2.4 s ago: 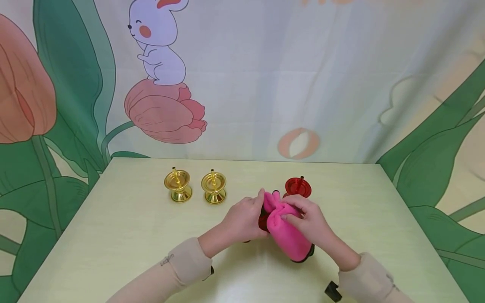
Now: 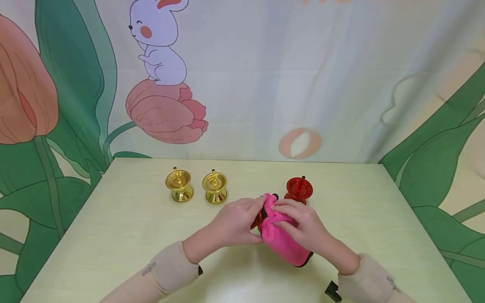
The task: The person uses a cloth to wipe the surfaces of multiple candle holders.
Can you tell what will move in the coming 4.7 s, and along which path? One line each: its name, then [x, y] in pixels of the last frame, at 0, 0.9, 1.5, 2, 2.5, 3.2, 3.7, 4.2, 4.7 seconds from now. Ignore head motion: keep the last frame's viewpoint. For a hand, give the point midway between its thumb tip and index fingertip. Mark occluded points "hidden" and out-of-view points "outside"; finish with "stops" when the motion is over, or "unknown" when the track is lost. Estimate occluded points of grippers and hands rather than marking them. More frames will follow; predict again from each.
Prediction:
pink cloth with black trim: [284, 239] [283, 245] [288, 252] [290, 255] [295, 257] [290, 259] [287, 256] [287, 255] [286, 261]
red candle holder: [256, 222] [251, 226] [256, 228] [253, 228] [261, 227] [254, 232] [252, 228] [254, 227] [248, 234]
left hand: [265, 212] [262, 219] [264, 220] [264, 219] [268, 223] [264, 227] [263, 221] [262, 225] [259, 227]
right hand: [270, 211] [266, 227] [265, 223] [268, 226] [269, 222] [267, 228] [265, 226] [263, 224] [263, 232]

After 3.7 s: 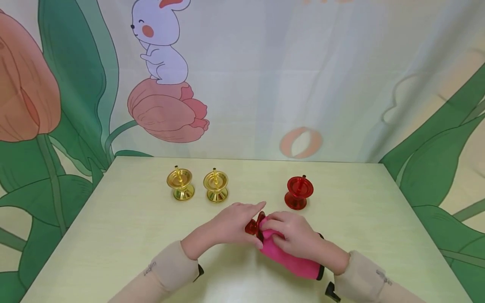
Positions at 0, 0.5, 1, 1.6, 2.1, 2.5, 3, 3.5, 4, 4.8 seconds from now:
pink cloth with black trim: [288, 254] [288, 253] [287, 259] [288, 255] [301, 248] [299, 238] [291, 241] [284, 246] [286, 253] [289, 252]
left hand: [264, 220] [263, 224] [260, 225] [261, 224] [254, 218] [259, 216] [265, 216] [265, 215] [268, 221] [266, 220]
right hand: [266, 225] [264, 223] [263, 230] [264, 226] [280, 210] [286, 198] [279, 202] [271, 207] [269, 209] [270, 211]

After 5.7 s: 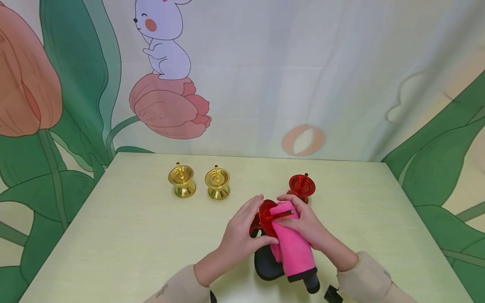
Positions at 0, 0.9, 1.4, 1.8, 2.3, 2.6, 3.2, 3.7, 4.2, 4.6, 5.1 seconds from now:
pink cloth with black trim: [291, 246] [291, 244] [295, 249] [294, 244] [296, 247] [296, 247] [290, 245] [293, 239] [288, 217] [280, 219] [271, 221]
red candle holder: [264, 220] [264, 218] [261, 231] [265, 217] [263, 222] [261, 231] [264, 217] [262, 231] [255, 221] [253, 207] [252, 203]
left hand: [269, 214] [265, 208] [266, 214] [264, 207] [268, 211] [267, 210] [269, 212] [269, 218] [253, 203] [244, 188] [246, 189]
right hand: [274, 204] [274, 203] [273, 207] [276, 202] [275, 204] [274, 206] [274, 202] [274, 203] [283, 192] [278, 197] [270, 206]

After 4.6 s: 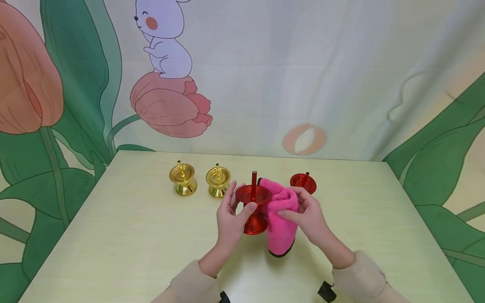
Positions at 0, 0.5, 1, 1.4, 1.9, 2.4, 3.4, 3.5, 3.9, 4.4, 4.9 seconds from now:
pink cloth with black trim: [280, 218] [272, 221] [266, 221] [271, 228] [280, 240] [279, 241] [278, 234] [278, 234] [280, 232] [283, 230] [284, 228]
red candle holder: [254, 206] [253, 202] [252, 199] [255, 204] [262, 213] [262, 211] [262, 209] [263, 209] [264, 207] stops
left hand: [245, 187] [247, 189] [246, 187] [250, 191] [256, 194] [255, 190] [263, 193] [263, 191] [263, 190] [258, 186] [263, 189]
right hand: [279, 197] [271, 206] [264, 206] [265, 205] [270, 204] [271, 202] [266, 205] [267, 204] [271, 202] stops

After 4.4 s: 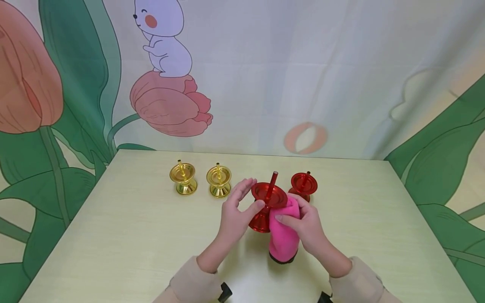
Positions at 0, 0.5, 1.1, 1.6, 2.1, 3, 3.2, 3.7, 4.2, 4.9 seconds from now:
pink cloth with black trim: [284, 230] [284, 227] [287, 231] [287, 228] [286, 233] [286, 228] [289, 232] [289, 226] [290, 230] [300, 230]
left hand: [259, 186] [263, 189] [262, 185] [266, 187] [265, 187] [266, 189] [266, 191] [264, 189] [267, 192] [262, 187]
right hand: [276, 200] [274, 201] [279, 200] [278, 199] [279, 201] [279, 199] [280, 200] [281, 198] [280, 202] [288, 202]

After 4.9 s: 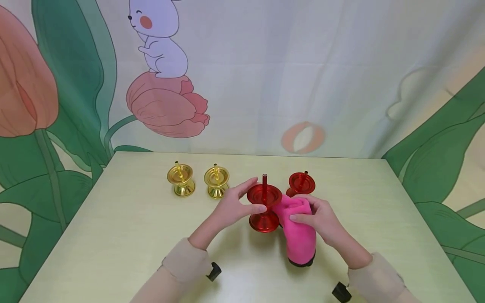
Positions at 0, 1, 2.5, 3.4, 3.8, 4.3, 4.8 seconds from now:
pink cloth with black trim: [298, 230] [307, 234] [305, 235] [302, 234] [294, 228] [287, 217] [279, 220]
red candle holder: [264, 206] [265, 184] [261, 183] stops
gold candle holder: [217, 182] [217, 182] [217, 182] [218, 188] [221, 202] [237, 217] [248, 225]
left hand: [260, 187] [264, 175] [215, 170] [220, 176] [227, 185] [242, 200] [258, 206]
right hand: [286, 202] [296, 210] [293, 210] [293, 208] [288, 202] [282, 192] [270, 196]

